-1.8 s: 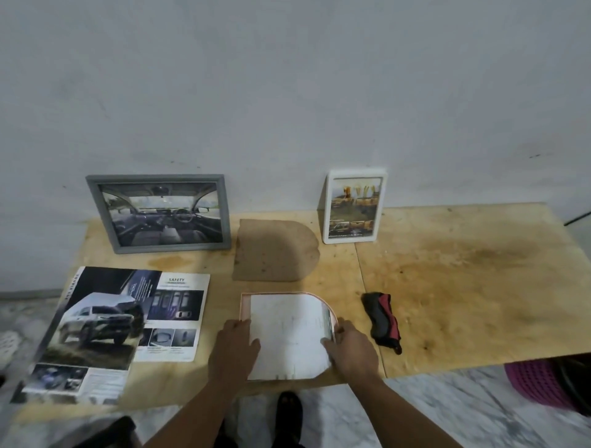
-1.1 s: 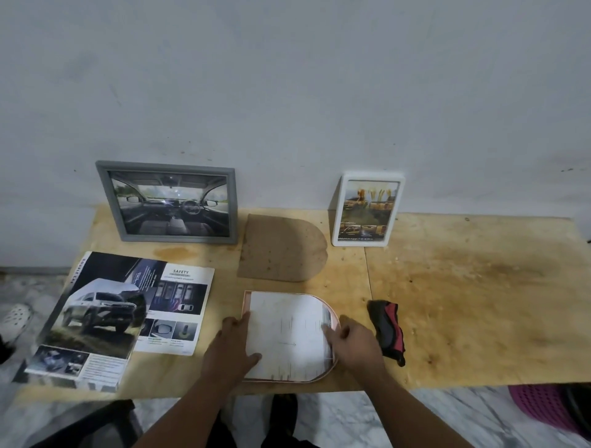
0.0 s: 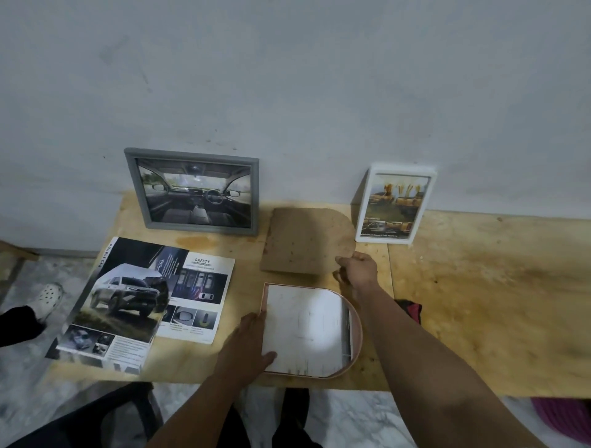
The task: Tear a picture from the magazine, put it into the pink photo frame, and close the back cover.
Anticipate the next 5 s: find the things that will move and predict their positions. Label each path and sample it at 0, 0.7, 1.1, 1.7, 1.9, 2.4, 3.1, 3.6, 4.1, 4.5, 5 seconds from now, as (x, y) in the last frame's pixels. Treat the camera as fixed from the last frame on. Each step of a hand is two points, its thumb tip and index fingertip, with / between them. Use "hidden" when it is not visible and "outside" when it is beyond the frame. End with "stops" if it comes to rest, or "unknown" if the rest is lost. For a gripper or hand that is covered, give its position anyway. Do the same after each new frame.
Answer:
brown arched backing board: (307, 241) (318, 326) (309, 329) (304, 329) (302, 329) (301, 337) (303, 336) (301, 336) (301, 338) (305, 340) (308, 339)
left hand: (277, 351)/(262, 310) (259, 359)/(264, 340) (259, 356)/(259, 342) (274, 339)/(266, 309) (275, 337)/(270, 306) (280, 338)/(278, 297) (278, 399)/(283, 324) (273, 365)/(285, 321) (272, 369)/(284, 321) (268, 374)/(279, 340) (274, 381)/(275, 341)
right hand: (336, 262)/(345, 257) (361, 350)/(362, 338) (345, 355)/(366, 321) (327, 337)/(339, 302) (328, 337)/(339, 302) (316, 355)/(327, 305) (312, 362)/(321, 302) (332, 367)/(321, 304) (339, 365)/(321, 306) (340, 364)/(338, 322) (343, 380)/(348, 336)

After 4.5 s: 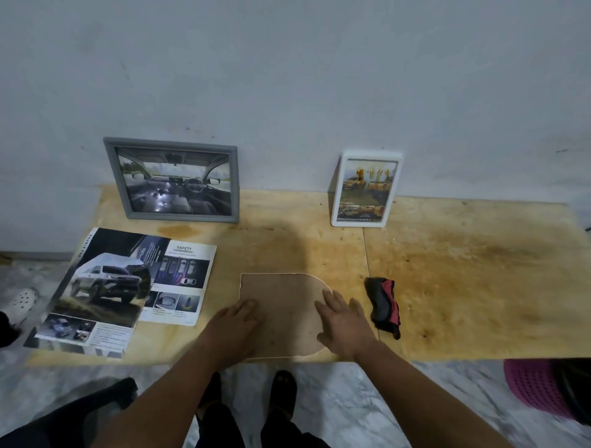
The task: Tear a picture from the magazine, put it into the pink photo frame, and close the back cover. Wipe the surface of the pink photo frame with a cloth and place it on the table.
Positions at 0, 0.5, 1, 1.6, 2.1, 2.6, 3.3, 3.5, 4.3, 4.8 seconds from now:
pink arched photo frame: (285, 316) (285, 316) (285, 316) (288, 313) (290, 317) (289, 316) (289, 316) (292, 310) (307, 313) (291, 297)
torn magazine picture of a truck: hidden hidden hidden hidden hidden hidden hidden hidden (309, 309) (291, 294)
left hand: (250, 349)/(261, 318) (256, 355)/(257, 319) (259, 350)/(248, 317) (267, 343)/(250, 315) (261, 342)/(245, 314) (259, 345)/(244, 315) (270, 362)/(255, 322) (264, 351)/(262, 329) (271, 310)/(277, 315) (257, 309)/(261, 303)
right hand: (319, 336)/(317, 299) (322, 351)/(327, 312) (335, 326)/(348, 310) (336, 322)/(337, 323) (337, 318)/(338, 331) (332, 314)/(334, 334) (334, 321)/(334, 330) (340, 309)/(343, 298) (351, 270)/(331, 276) (383, 284)/(390, 285)

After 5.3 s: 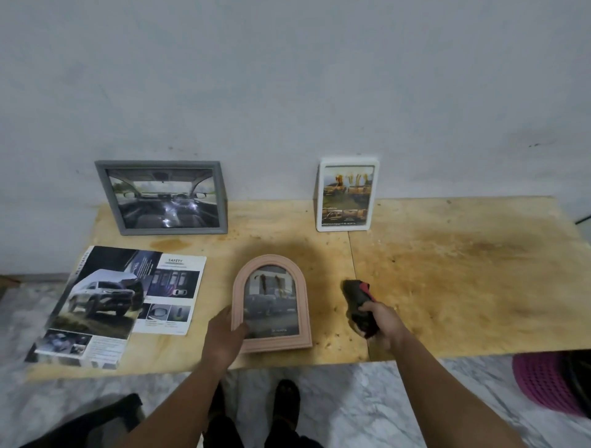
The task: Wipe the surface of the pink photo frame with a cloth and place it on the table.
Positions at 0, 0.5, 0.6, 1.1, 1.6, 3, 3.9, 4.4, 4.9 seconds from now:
black and red cloth: (359, 307) (303, 321) (288, 326) (262, 274) (244, 291) (244, 281) (235, 306) (243, 282) (247, 273)
left hand: (245, 327)/(243, 310) (240, 355)/(227, 331) (242, 354)/(229, 327) (250, 341)/(233, 300) (252, 352)/(233, 302) stops
right hand: (360, 314)/(359, 313) (304, 311)/(298, 315) (289, 313)/(288, 319) (282, 274)/(275, 256) (256, 295)/(256, 284) (256, 291)/(257, 269) (250, 312)/(249, 307) (255, 294)/(256, 283) (258, 275)/(259, 269)

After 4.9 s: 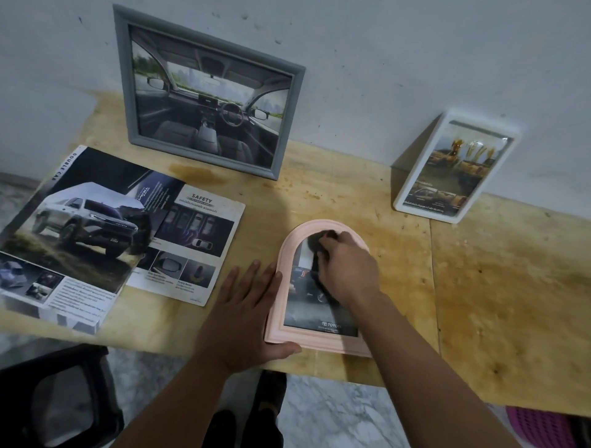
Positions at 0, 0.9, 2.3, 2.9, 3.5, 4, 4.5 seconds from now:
black and red cloth: (322, 244) (333, 274) (336, 265) (342, 249) (316, 291) (315, 288) (312, 296)
right hand: (321, 249)/(319, 241) (339, 279)/(336, 266) (337, 284)/(348, 257) (354, 269)/(351, 241) (323, 311)/(321, 277) (324, 291)/(322, 271) (314, 310)/(314, 289)

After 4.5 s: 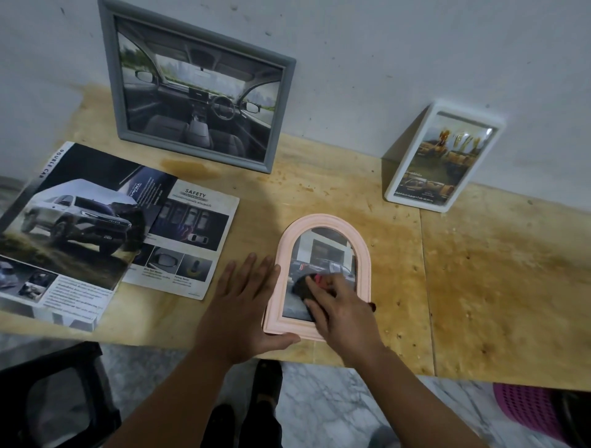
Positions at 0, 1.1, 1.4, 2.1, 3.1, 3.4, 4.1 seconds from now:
black and red cloth: (308, 286) (341, 260) (328, 313) (314, 252) (299, 317) (424, 296) (454, 310)
left hand: (297, 338)/(275, 269) (296, 338)/(274, 269) (296, 338)/(274, 269) (297, 338)/(274, 270) (295, 339)/(273, 269) (296, 336)/(274, 267) (326, 253)/(297, 283)
right hand: (310, 300)/(310, 279) (345, 267)/(347, 253) (333, 317)/(324, 306) (315, 254)/(311, 249) (297, 315)/(284, 310) (419, 292)/(426, 270) (367, 277)/(365, 273)

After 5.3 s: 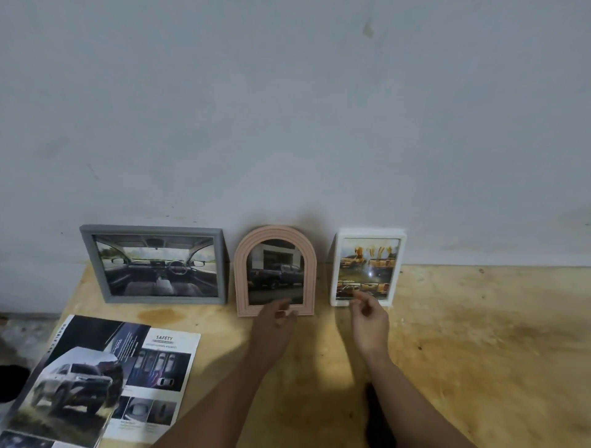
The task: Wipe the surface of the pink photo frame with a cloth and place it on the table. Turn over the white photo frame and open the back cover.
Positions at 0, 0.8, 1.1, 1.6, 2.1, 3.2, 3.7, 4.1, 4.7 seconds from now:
white photo frame: (368, 267) (374, 303) (332, 340) (275, 401) stops
left hand: (296, 313)/(292, 300) (350, 302)/(349, 292) (314, 348)/(315, 335) outside/(283, 440) outside/(231, 403) outside/(226, 400) stops
right hand: (354, 301)/(353, 291) (405, 301)/(398, 303) (371, 338)/(359, 342) (348, 383)/(344, 378) (312, 397)/(313, 370) (305, 370)/(316, 371) (315, 370)/(322, 389) (314, 379)/(322, 396) (317, 392)/(319, 394)

